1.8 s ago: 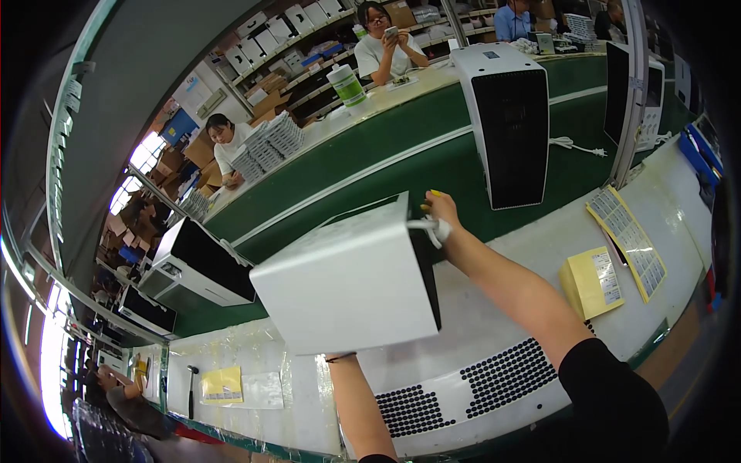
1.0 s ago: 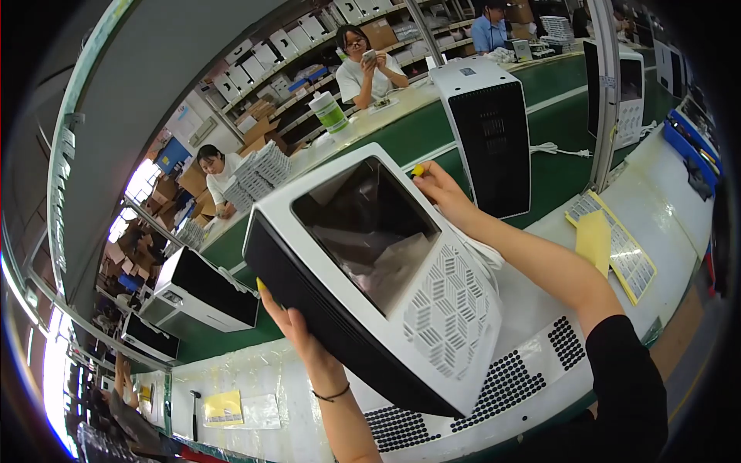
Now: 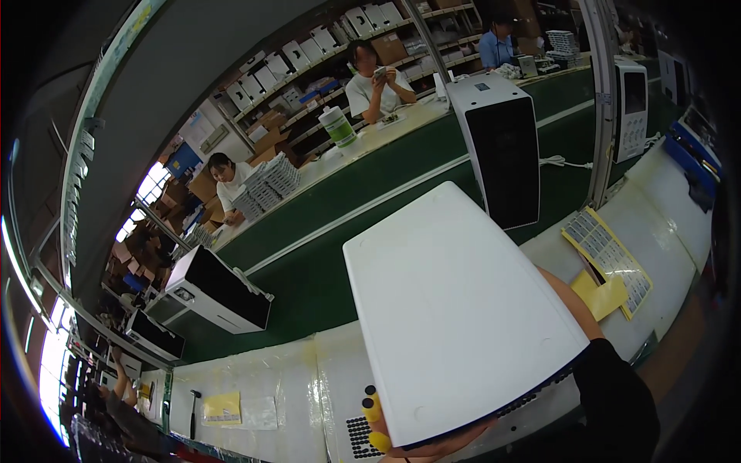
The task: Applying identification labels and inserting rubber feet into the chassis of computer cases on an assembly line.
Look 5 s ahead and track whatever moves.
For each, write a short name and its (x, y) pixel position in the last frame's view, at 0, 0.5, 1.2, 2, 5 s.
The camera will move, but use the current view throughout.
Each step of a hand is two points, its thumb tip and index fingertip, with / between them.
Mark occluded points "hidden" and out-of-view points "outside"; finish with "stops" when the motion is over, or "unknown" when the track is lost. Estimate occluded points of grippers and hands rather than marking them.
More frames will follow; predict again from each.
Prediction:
white and black computer case: (457, 318) (399, 406) stops
round black rubber foot: hidden (423, 144) (449, 213) (447, 222) (395, 292)
round black rubber foot: (370, 390) (367, 424) (343, 376) (370, 266) (317, 342)
round black rubber foot: (367, 403) hidden hidden hidden outside
left hand: (475, 404)/(441, 370) (365, 443)/(320, 435) (333, 372)/(281, 369) (355, 266)/(327, 239) outside
right hand: (422, 213)/(410, 203) (433, 149)/(429, 140) (447, 213)/(446, 203) (457, 223)/(456, 205) outside/(531, 421)

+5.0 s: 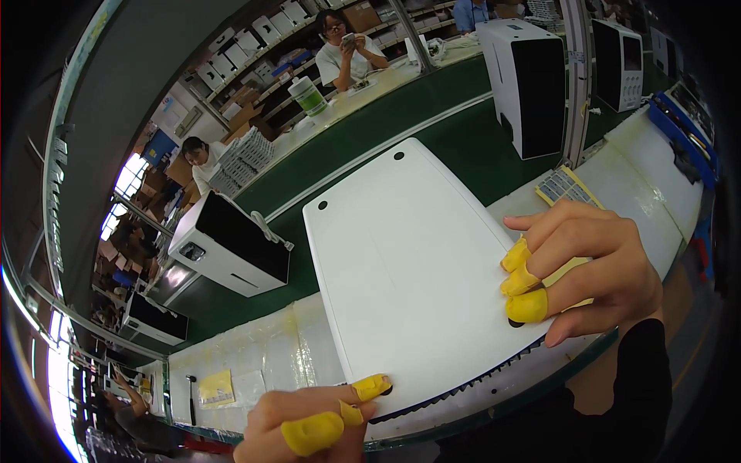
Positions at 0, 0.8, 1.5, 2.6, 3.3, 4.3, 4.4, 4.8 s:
white and black computer case: (417, 278) (417, 278) (417, 278) (417, 278) (417, 278) (417, 278) (417, 278) (392, 305)
folded yellow label sheet: (567, 275) (567, 275) (592, 317) (585, 338) (561, 326) (564, 332) stops
silver identification label: hidden hidden hidden (573, 321) (568, 295) (592, 270) (594, 274) (376, 256)
round black rubber foot: (515, 321) (358, 320) stops
round black rubber foot: (386, 389) (319, 399) (304, 410) stops
left hand: (366, 399)/(371, 396) (290, 445)/(266, 437) (577, 359)/(586, 324) (562, 351)/(572, 325) (535, 300)/(514, 273) (502, 444)/(504, 441) (385, 445)/(333, 434) (319, 444)/(248, 349)
right hand: (541, 368)/(538, 316) (549, 229)/(558, 206) (612, 314)/(632, 265) (557, 353)/(592, 271) (582, 293)/(585, 290) (612, 282)/(628, 256) (605, 277)/(631, 235) (366, 283)/(295, 102)

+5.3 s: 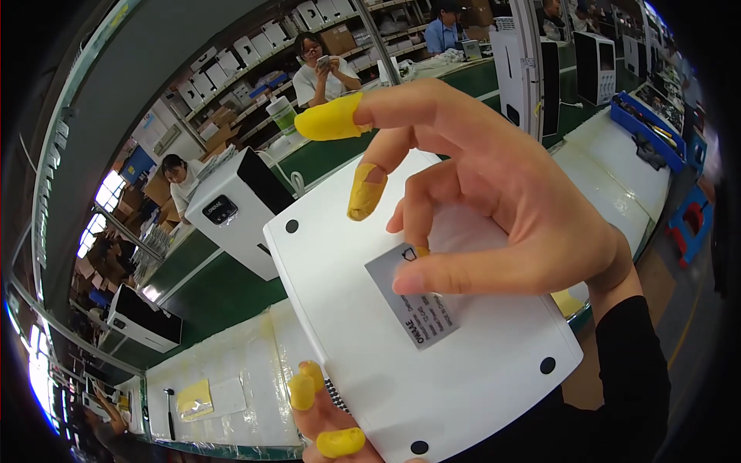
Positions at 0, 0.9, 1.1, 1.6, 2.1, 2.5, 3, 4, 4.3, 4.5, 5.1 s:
white and black computer case: (423, 313) (425, 328) (425, 328) (409, 333) (356, 331) (354, 279) (362, 260) (392, 122) (416, 124) (416, 123) (437, 110)
white and black computer case: (237, 211) (237, 211) (237, 211) (237, 211) (237, 211) (237, 211) (237, 211) (237, 211) (237, 211) (237, 211) (296, 157)
silver identification label: (412, 296) (425, 317) (427, 317) (395, 57) stops
left hand: (355, 437)/(306, 408) (350, 435)/(316, 402) (353, 430)/(321, 400) outside outside (284, 386)/(226, 322) (306, 330)/(241, 286) (274, 319)/(258, 310) (256, 231)/(240, 226) (241, 171)/(220, 187) (243, 181)/(234, 188)
right hand: (413, 291)/(341, 124) (416, 331)/(343, 185) (416, 322)/(344, 192) (356, 179)/(318, 119) (384, 221)/(398, 218) (419, 210)/(423, 188) (472, 316)/(445, 220) (388, 102)/(404, 83) (405, 90)/(425, 78) (408, 95)/(431, 73) (369, 148)/(376, 148)

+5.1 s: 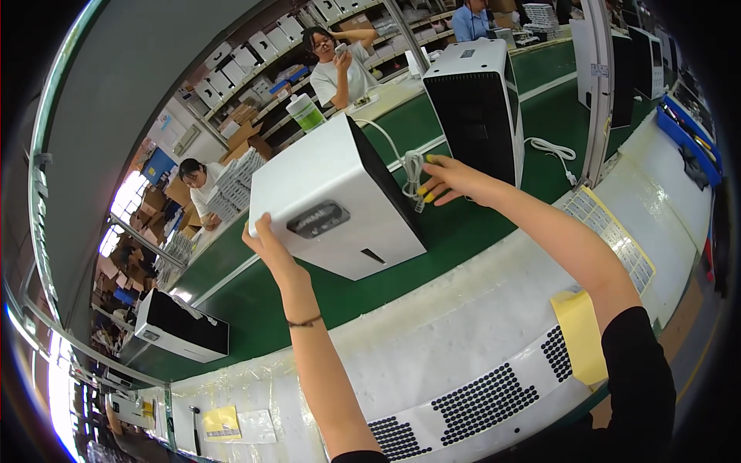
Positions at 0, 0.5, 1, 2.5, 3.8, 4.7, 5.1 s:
white and black computer case: (336, 201) (361, 293) (383, 309) (397, 323) (397, 323) (397, 323) (406, 328)
folded yellow label sheet: (580, 336) (580, 336) (580, 336) (594, 324) (588, 368) stops
silver identification label: hidden hidden hidden hidden (583, 325) (620, 257) (389, 269)
left hand: (264, 217)/(254, 219) (342, 307)/(347, 287) (338, 349)/(297, 296) (574, 322)/(549, 298) (570, 313)/(578, 318) outside outside/(266, 363)
right hand: (422, 167)/(426, 164) (457, 204)/(434, 215) (470, 214)/(447, 199) (604, 293)/(605, 264) (593, 315)/(597, 313) (633, 238)/(630, 207) (371, 268)/(349, 168)

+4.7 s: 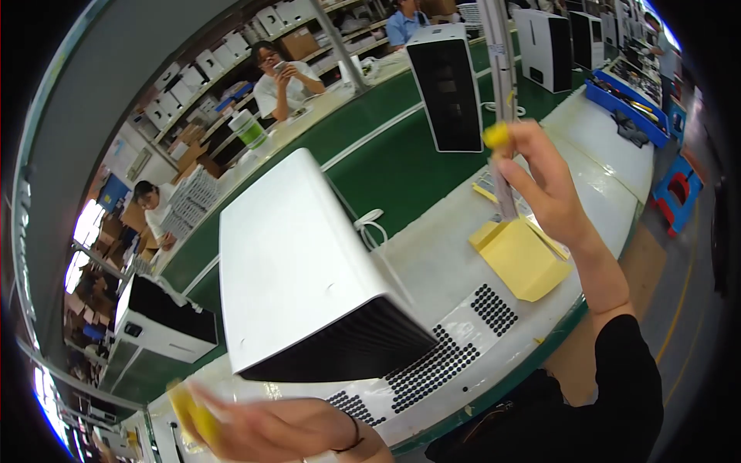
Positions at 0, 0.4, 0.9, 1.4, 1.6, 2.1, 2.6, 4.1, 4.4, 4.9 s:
white and black computer case: (313, 278) (321, 283) (366, 338) (373, 340) (366, 345) (360, 346) (346, 330) (299, 277) stops
silver identification label: (505, 191) (288, 209) (327, 336) (335, 348) (332, 349) (330, 349) (254, 250) stops
round black rubber foot: hidden hidden hidden hidden hidden hidden hidden hidden (377, 292) (304, 318)
left hand: (254, 424)/(223, 412) (234, 370)/(202, 301) (300, 458)/(240, 408) outside/(293, 451) outside outside/(238, 450) (291, 460)/(249, 449) (389, 412)/(376, 400) (381, 414)/(365, 403) (308, 419)/(272, 405)
right hand: (504, 167)/(493, 141) (253, 198)/(245, 146) (259, 357)/(202, 281) (269, 378)/(208, 295) (265, 377)/(207, 297) (267, 368)/(211, 310) (276, 173)/(264, 137) (467, 345)/(461, 342) (384, 296)/(369, 285) (316, 311)/(298, 303)

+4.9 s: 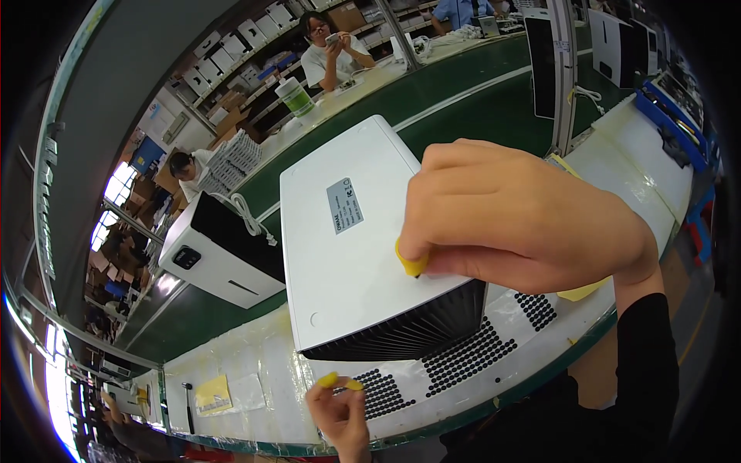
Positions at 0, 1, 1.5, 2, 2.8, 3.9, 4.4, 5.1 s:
white and black computer case: (373, 241) (373, 241) (373, 241) (373, 241) (373, 241) (384, 234) (399, 233) (369, 139)
round black rubber foot: (417, 275) (432, 266) (439, 261) (439, 261) (439, 261) (439, 261) (439, 261) hidden
round black rubber foot: hidden hidden (383, 120) (360, 125) hidden (370, 124) (370, 124) hidden
round black rubber foot: hidden hidden hidden hidden (287, 173) (302, 165) (302, 165) hidden
left hand: (360, 391)/(324, 375) (303, 322)/(272, 304) (309, 357)/(313, 330) (239, 319)/(217, 296) (280, 178)/(251, 150) (291, 168)/(266, 144) (291, 170)/(296, 158) (252, 277)/(251, 268)
right hand: (443, 266)/(434, 255) (455, 284)/(479, 277) (400, 126)/(397, 109) (369, 123)/(373, 115) (358, 123)/(347, 118) (396, 118)/(386, 94) (474, 326)/(465, 193) (356, 77)/(375, 46)

